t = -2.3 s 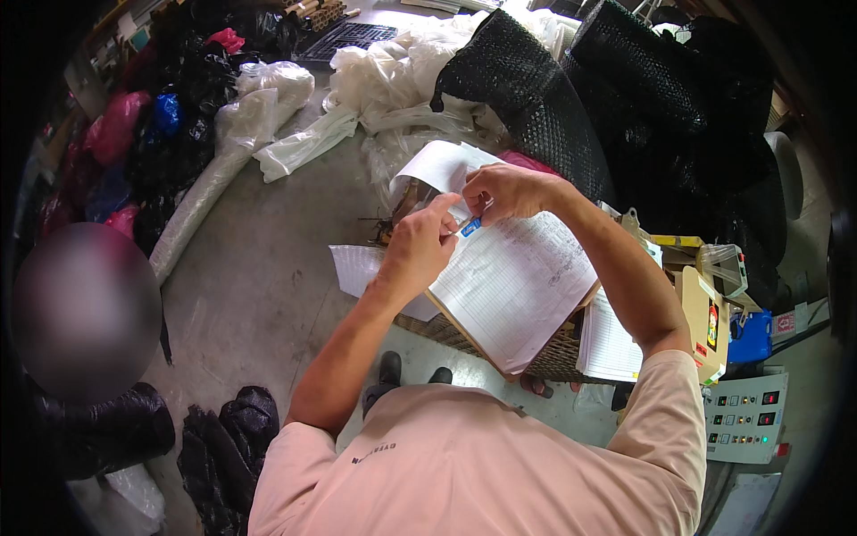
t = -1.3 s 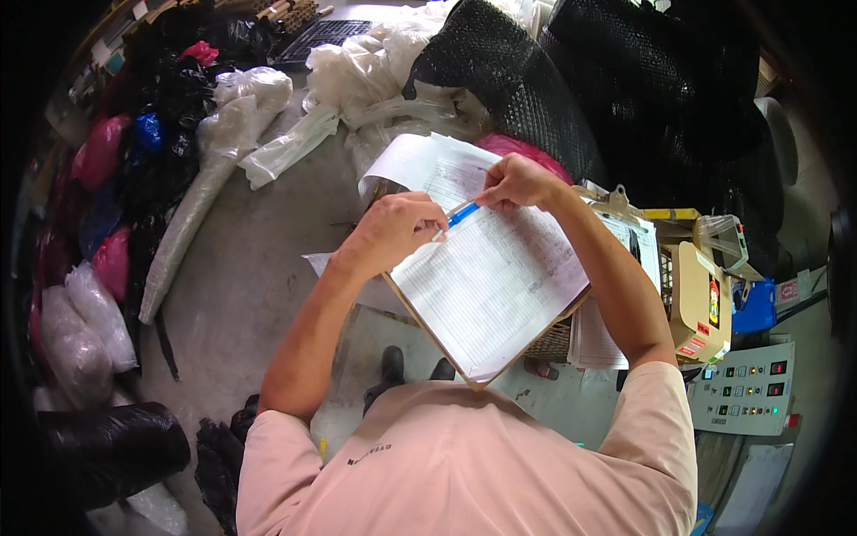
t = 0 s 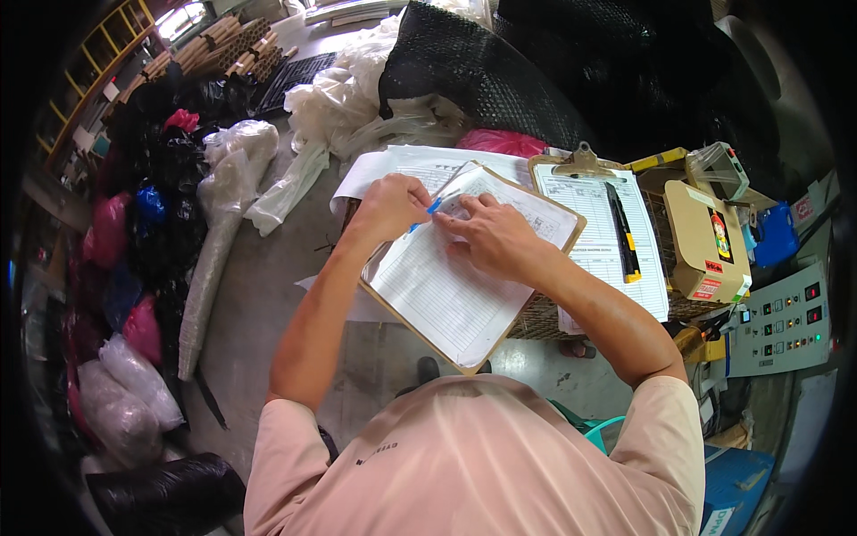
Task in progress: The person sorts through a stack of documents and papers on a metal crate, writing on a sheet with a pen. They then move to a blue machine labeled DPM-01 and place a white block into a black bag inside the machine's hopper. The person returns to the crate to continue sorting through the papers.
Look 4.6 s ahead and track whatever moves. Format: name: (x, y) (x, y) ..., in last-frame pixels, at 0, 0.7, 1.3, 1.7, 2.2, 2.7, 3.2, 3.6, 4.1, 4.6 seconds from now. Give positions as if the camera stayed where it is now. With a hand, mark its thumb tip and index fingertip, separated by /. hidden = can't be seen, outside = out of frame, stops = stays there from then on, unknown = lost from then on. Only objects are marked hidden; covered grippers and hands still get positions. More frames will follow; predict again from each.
blue pen: (428, 212) (421, 216) (421, 218) (422, 217) (421, 217) (416, 211) (410, 210) (401, 195) (386, 200) (386, 200)
left hand: (423, 217)/(422, 206) (421, 205)/(434, 189) (427, 212)/(444, 189) (428, 206)/(447, 179) (426, 204)/(444, 181) (422, 204)/(442, 171) (419, 202)/(435, 183) (408, 174)/(410, 154) (371, 227)/(364, 217) (448, 314)/(460, 311)
right hand: (455, 248)/(440, 215) (452, 248)/(440, 218) (453, 248)/(440, 216) (455, 249)/(444, 214) (453, 248)/(448, 207) (452, 246)/(448, 207) (454, 246)/(448, 203) (454, 245)/(449, 203) (470, 251)/(461, 208) (469, 244)/(454, 201)

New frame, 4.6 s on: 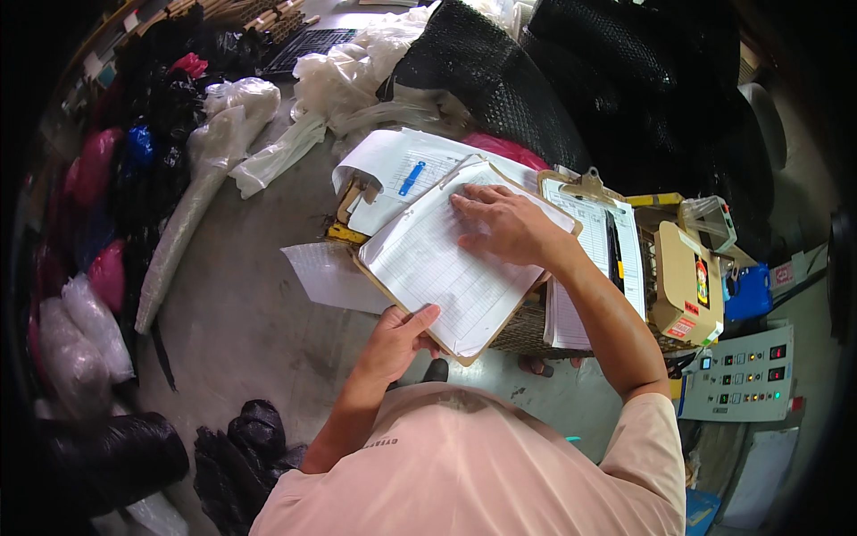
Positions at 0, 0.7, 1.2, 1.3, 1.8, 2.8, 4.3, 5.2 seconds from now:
wooden clipboard with log sheets: (462, 260) (478, 241) (478, 241) (478, 241) (478, 241) hidden hidden hidden
left hand: (433, 306)/(445, 306) (467, 326)/(475, 319) (411, 381)/(422, 355) (408, 382)/(421, 359) (417, 495)/(444, 484) outside outside outside
right hand: (465, 241)/(457, 196) (487, 244)/(475, 194) (476, 445)/(477, 377) (452, 445)/(464, 391) (383, 518)/(395, 520) outside outside outside

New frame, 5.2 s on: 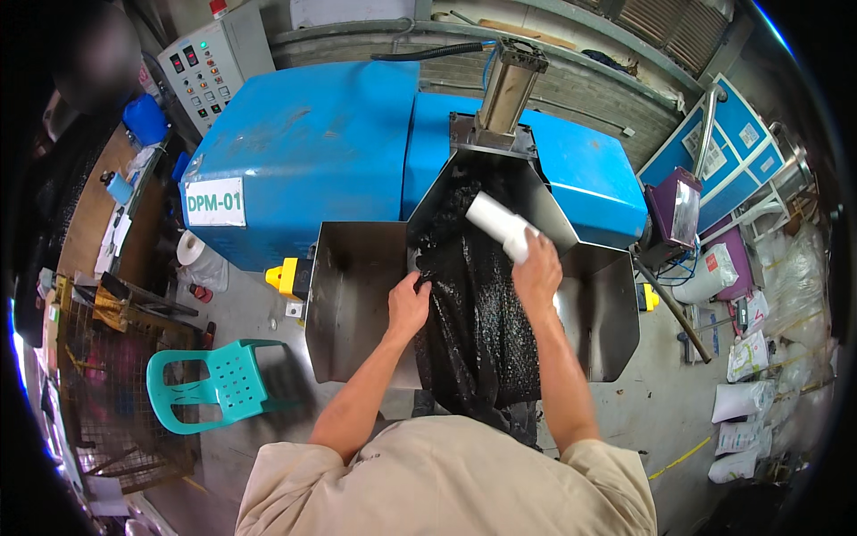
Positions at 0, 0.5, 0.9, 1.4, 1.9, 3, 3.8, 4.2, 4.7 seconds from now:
white foam block with handwriting: (502, 225) (503, 186) (511, 232) (483, 258) (479, 231) (464, 243) (511, 210) (506, 206) (496, 208)
long black bubble wrap sheet: (478, 322) (509, 315) (485, 323) (486, 332) (504, 318) (506, 314) (492, 311) (493, 311) (499, 323)
left hand: (432, 284)/(424, 277) (484, 340)/(474, 310) (448, 297)/(445, 273) (451, 329)/(418, 286) (485, 361)/(494, 332) (451, 312)/(458, 292) (453, 284)/(456, 276) (452, 277)/(456, 267) (462, 260)/(464, 250)
right hand: (524, 259)/(531, 228) (531, 205)/(530, 193) (527, 275)/(531, 247) (502, 295)/(499, 251) (502, 251)/(504, 231) (473, 284)/(477, 249) (544, 241)/(530, 212) (546, 225)/(530, 207) (517, 205)/(516, 200)

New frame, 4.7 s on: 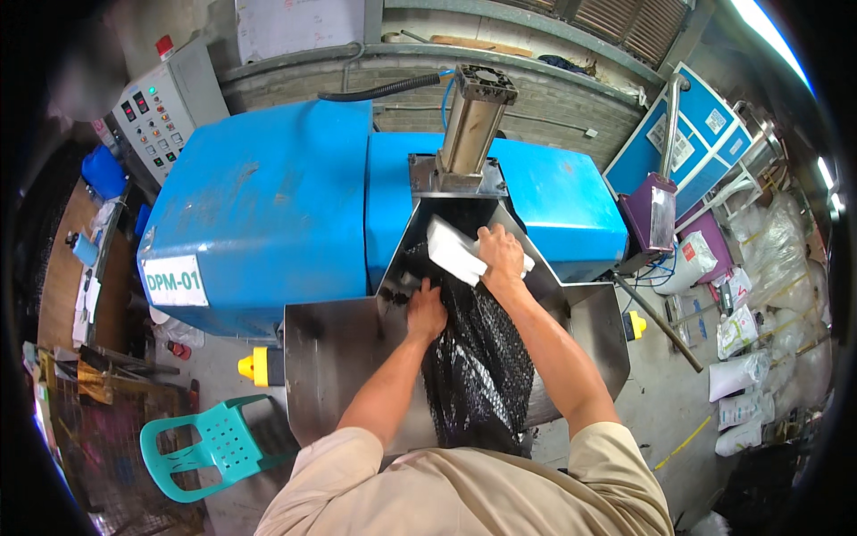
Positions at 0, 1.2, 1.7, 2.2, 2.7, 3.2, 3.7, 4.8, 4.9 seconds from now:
white foam block with handwriting: (462, 253) (449, 314) (452, 257) (453, 307) (465, 334) (478, 308) (462, 286) (466, 297) (465, 305)
long black bubble wrap sheet: (479, 355) (474, 374) (474, 374) (474, 374) (474, 374) (473, 361) (472, 359) (476, 365) (477, 368)
left hand: (433, 307)/(434, 296) (414, 313)/(410, 303) (424, 254)/(421, 262) (423, 301)/(421, 298) (428, 325)/(418, 307) (454, 371)/(418, 345) (484, 394)/(470, 352) (461, 370)/(454, 341) (465, 381)/(452, 347)
right hand: (484, 245)/(482, 240) (480, 321)/(489, 298) (480, 236)/(484, 220) (485, 316)/(502, 289) (486, 377)/(456, 341) (489, 320)/(468, 303) (468, 296)/(449, 274) (487, 316)/(468, 292) (484, 330)/(471, 304)

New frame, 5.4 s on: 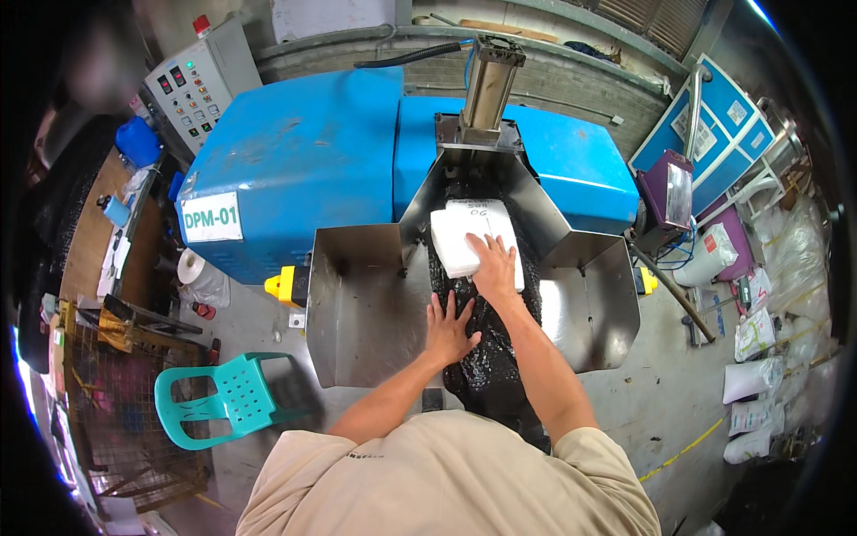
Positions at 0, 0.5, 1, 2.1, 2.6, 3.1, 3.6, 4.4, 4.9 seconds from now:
white foam block with handwriting: (475, 240) (471, 241) (469, 242) (468, 213) (473, 213) (478, 209) (472, 215) (462, 231) (469, 224)
left hand: (478, 335)/(471, 299) (476, 329)/(472, 297) (446, 265)/(450, 262) (454, 215)/(455, 216) (446, 206)/(452, 205) (463, 204)/(460, 204) (449, 217)/(451, 217) (493, 307)/(476, 290) (487, 268)/(480, 247)
right hand: (482, 266)/(470, 238) (482, 268)/(476, 246) (481, 286)/(487, 249) (485, 228)/(488, 222) (492, 270)/(493, 225) (494, 228)/(496, 217) (493, 220)/(498, 216) (466, 244)/(496, 236) (464, 242)/(499, 218)

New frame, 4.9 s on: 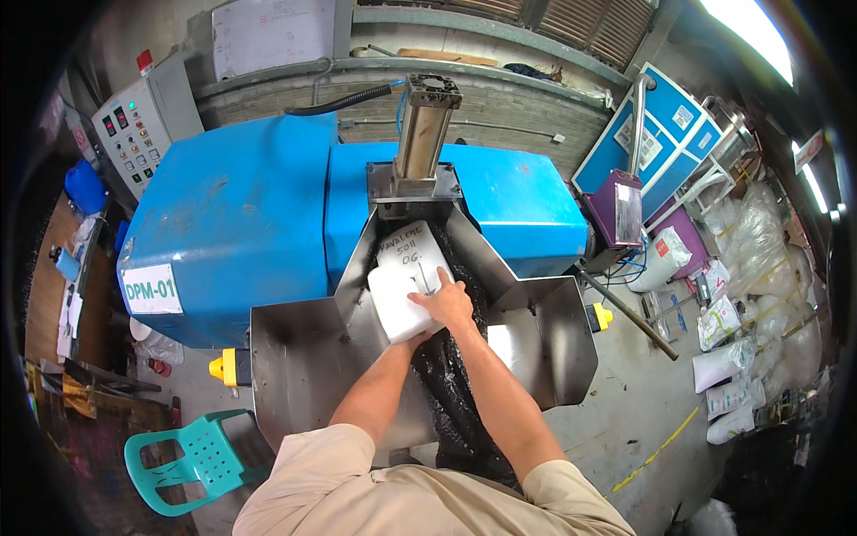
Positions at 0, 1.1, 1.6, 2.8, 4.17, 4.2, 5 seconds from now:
white foam block with handwriting: (411, 280) (429, 330) (405, 297) (146, 398) (63, 429) (63, 430) hidden
long black bubble wrap sheet: (453, 382) (442, 418) (436, 387) (329, 449) hidden hidden hidden
left hand: (434, 318)/(426, 296) (429, 371)/(414, 341) (427, 356)/(399, 335) (277, 519)/(268, 511) outside outside outside
right hand: (407, 300)/(442, 269) (434, 359)/(466, 316) (413, 315)/(438, 283) (174, 410)/(161, 373) (67, 426)/(65, 412) (67, 428)/(65, 413) unknown

